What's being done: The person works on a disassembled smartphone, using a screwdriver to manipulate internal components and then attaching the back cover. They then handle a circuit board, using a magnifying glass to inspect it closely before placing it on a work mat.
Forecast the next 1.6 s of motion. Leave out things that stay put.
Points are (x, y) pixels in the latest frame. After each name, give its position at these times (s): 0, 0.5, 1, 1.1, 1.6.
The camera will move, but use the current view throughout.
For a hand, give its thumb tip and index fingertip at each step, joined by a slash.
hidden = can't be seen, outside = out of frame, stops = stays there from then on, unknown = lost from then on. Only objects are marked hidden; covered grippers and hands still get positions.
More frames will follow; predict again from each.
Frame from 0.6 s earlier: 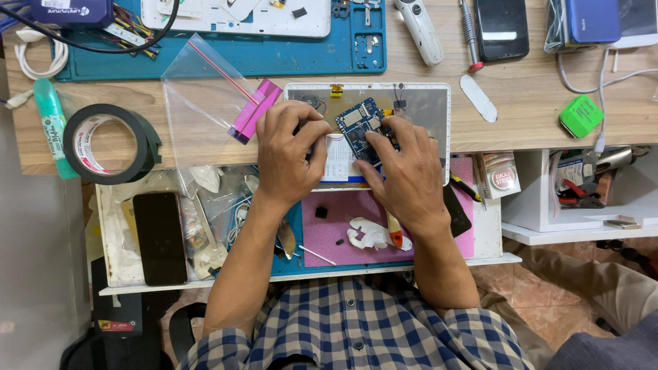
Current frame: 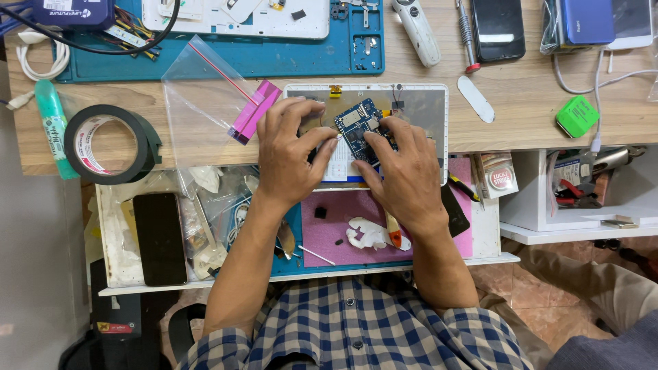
right hand: (359, 158)/(368, 135) (350, 151)/(353, 135) (341, 145)/(341, 141) stops

